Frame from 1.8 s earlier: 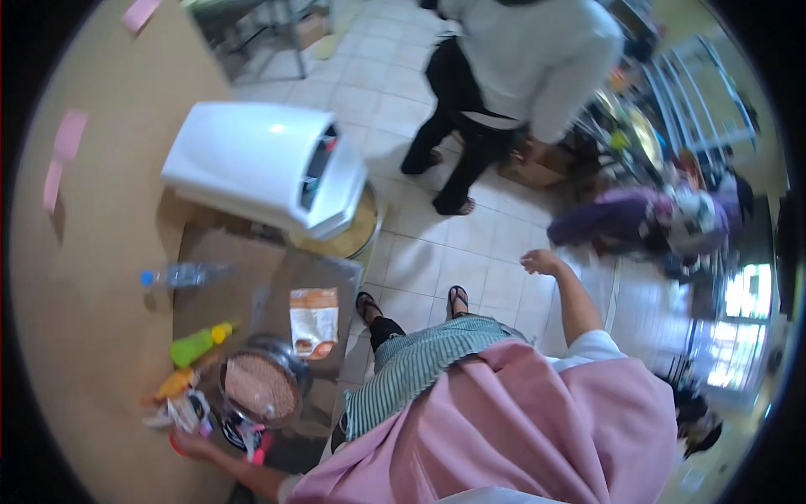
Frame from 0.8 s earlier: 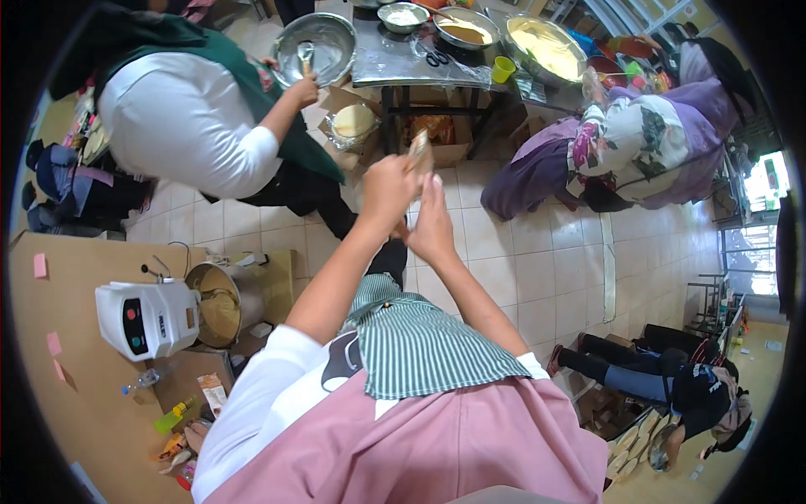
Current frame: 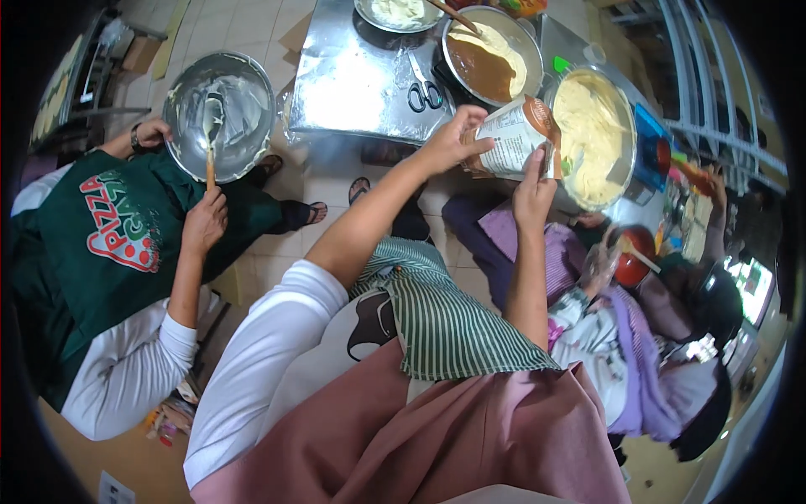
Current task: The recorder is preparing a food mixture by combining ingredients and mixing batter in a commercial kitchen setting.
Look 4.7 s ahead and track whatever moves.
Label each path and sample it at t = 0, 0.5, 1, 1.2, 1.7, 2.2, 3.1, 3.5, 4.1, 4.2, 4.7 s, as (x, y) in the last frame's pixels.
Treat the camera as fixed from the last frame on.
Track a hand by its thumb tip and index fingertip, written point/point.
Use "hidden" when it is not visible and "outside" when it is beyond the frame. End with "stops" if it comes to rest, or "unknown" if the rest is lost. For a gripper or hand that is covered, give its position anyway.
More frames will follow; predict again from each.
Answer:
orange and white sauce pouch: (516, 140) (516, 114) (524, 108) stops
left hand: (495, 141)/(483, 118) (510, 116)/(509, 121) (519, 113)/(515, 116) (523, 116)/(515, 114) (522, 113)/(517, 112) (521, 113)/(520, 119) (523, 117)/(514, 111) (520, 116)/(516, 117) (522, 118)/(512, 112) (523, 118)/(512, 111) unknown
right hand: (539, 151)/(537, 141) (539, 89)/(530, 101) (548, 86)/(541, 97) (552, 90)/(544, 96) (552, 87)/(543, 95) (547, 90)/(541, 103) (556, 93)/(548, 95) (552, 93)/(543, 101) (555, 96)/(546, 99) stops

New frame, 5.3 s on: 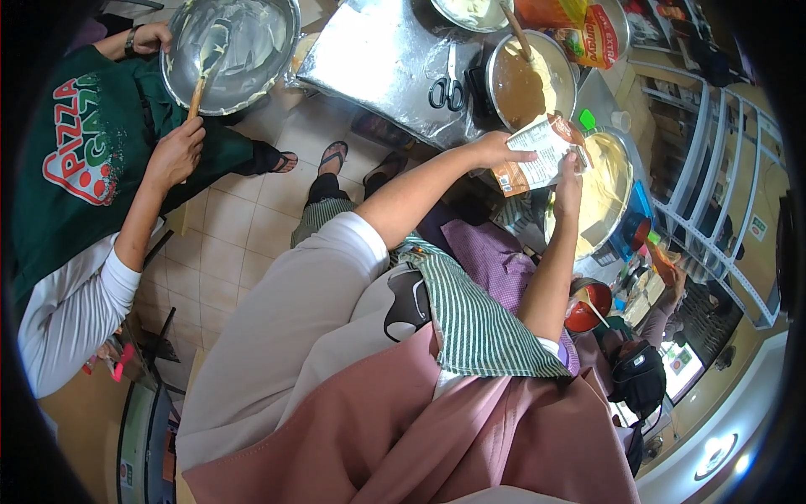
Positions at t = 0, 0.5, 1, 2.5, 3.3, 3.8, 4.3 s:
orange and white sauce pouch: (540, 154) (539, 150) (540, 149) (557, 161) (404, 143) (465, 148) (532, 153)
left hand: (534, 159)/(527, 155) (534, 158)/(525, 148) (537, 156)/(530, 150) (552, 166)/(546, 147) (387, 106)/(407, 123) (429, 112)/(427, 121) (527, 144)/(526, 148)
right hand: (573, 153)/(563, 148) (576, 149)/(563, 146) (575, 144)/(563, 143) (593, 176)/(585, 164) (420, 168)/(419, 142) (493, 157)/(491, 140) (577, 147)/(560, 148)

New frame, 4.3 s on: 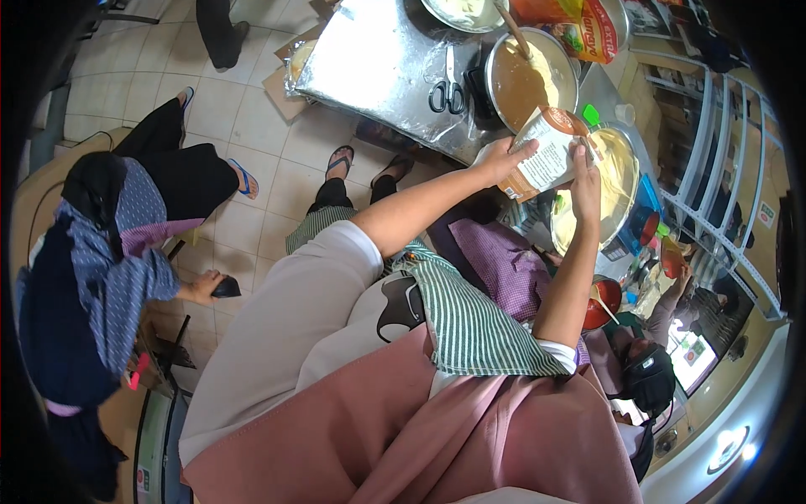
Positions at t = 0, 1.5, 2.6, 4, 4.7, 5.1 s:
orange and white sauce pouch: (539, 152) (390, 145) (284, 204) (196, 343) (182, 382) (140, 368)
steel bowl of brown and cream batter with wooden spoon: (531, 77) (531, 77) (511, 78) (141, 228) (125, 301) (109, 281)
left hand: (534, 144)/(533, 148) (382, 110)/(398, 118) (258, 174)/(296, 169) (192, 345)/(186, 336) (182, 381)/(173, 374) (140, 373)/(134, 362)
right hand: (583, 146)/(566, 147) (458, 174)/(455, 140) (525, 120)/(507, 114) (148, 223)/(160, 224) (121, 294)/(126, 294) (101, 277)/(108, 270)

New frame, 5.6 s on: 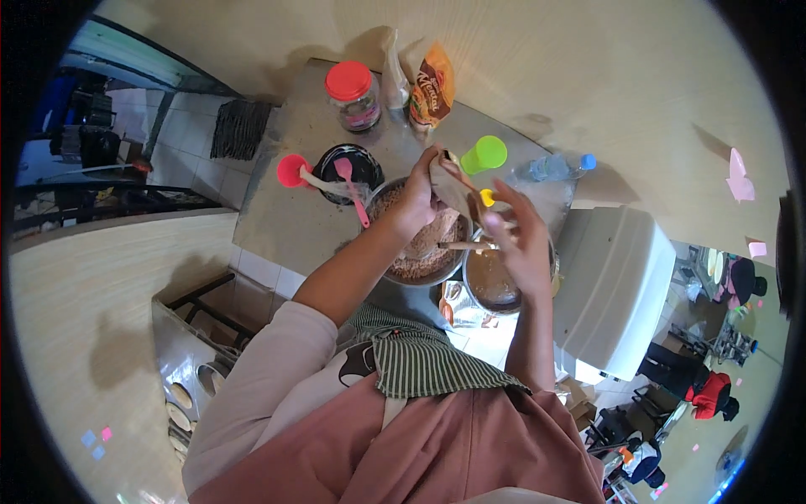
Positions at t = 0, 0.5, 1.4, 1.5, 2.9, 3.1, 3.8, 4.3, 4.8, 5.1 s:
orange and white sauce pouch: (453, 185) (406, 132) stops
flat empty orange and white pouch: (466, 309) (466, 309) (476, 312) (475, 311) (175, 260) (164, 222) (202, 112) (184, 86) (103, 118) (83, 134)
left hand: (433, 146)/(451, 158) (381, 131)/(412, 134) (449, 293)/(447, 295) (449, 295)/(446, 296) (181, 290)/(183, 286) (166, 253)/(171, 247) (155, 183)/(164, 182) (138, 168)/(145, 168) (116, 166)/(123, 163) (114, 181)/(120, 178)
right hand: (489, 212)/(501, 189) (411, 123)/(418, 125) (528, 320)/(533, 309) (527, 321)/(532, 309) (197, 244)/(204, 247) (181, 214)/(191, 214) (207, 113)/(214, 115) (188, 79)/(193, 82) (110, 110)/(114, 112) (88, 128)/(92, 130)

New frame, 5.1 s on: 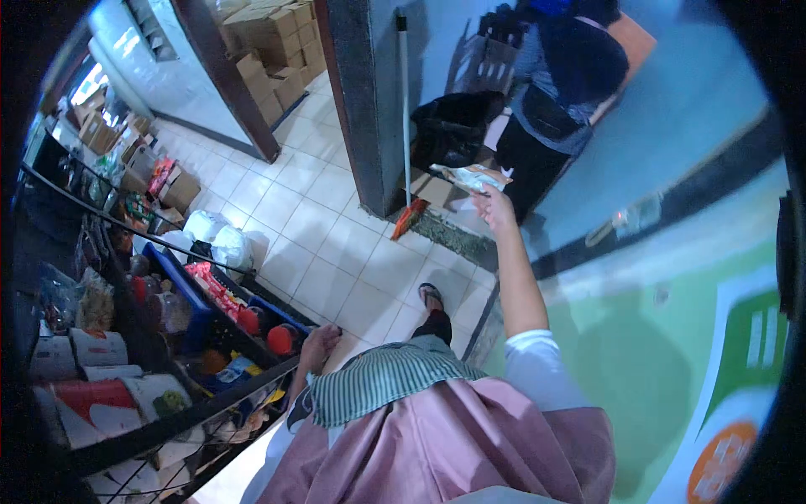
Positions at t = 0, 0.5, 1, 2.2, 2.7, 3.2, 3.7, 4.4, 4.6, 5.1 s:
flat empty orange and white pouch: (471, 178) (458, 124) hidden hidden hidden hidden hidden hidden hidden hidden
left hand: (324, 327)/(333, 327) (347, 344)/(353, 346) (346, 412)/(353, 407) outside outside (158, 466)/(160, 463) (151, 444)/(148, 441) stops
right hand: (485, 183)/(477, 188) (459, 132)/(451, 141) (365, 326)/(371, 326) (205, 464)/(208, 460) (150, 439)/(152, 436) stops

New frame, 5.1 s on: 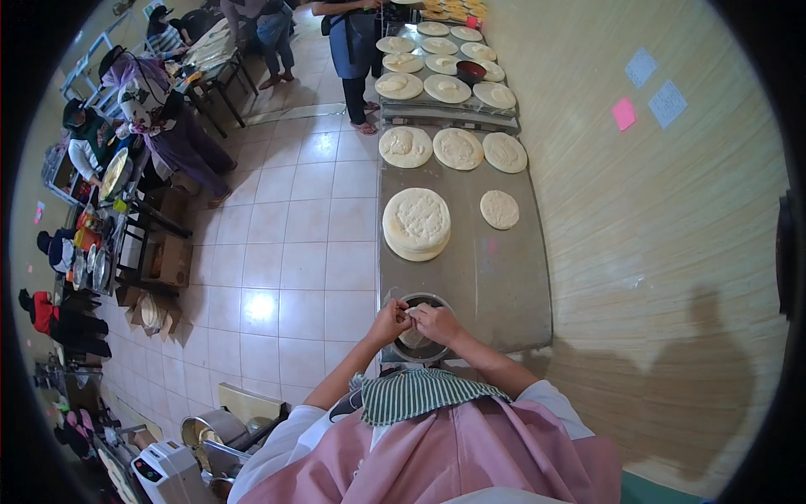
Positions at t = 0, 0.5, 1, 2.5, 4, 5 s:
clear plastic bag of shredded food: (413, 330) (417, 334) (418, 331) (527, 359) outside (698, 466)
left hand: (411, 320)/(405, 307) (415, 323)/(411, 302) (419, 318)/(412, 305) (526, 368)/(525, 355) outside (697, 472)/(705, 462)
right hand: (417, 321)/(417, 316) (418, 327)/(419, 320) (423, 325)/(423, 317) (560, 374)/(556, 365) outside (697, 471)/(701, 463)

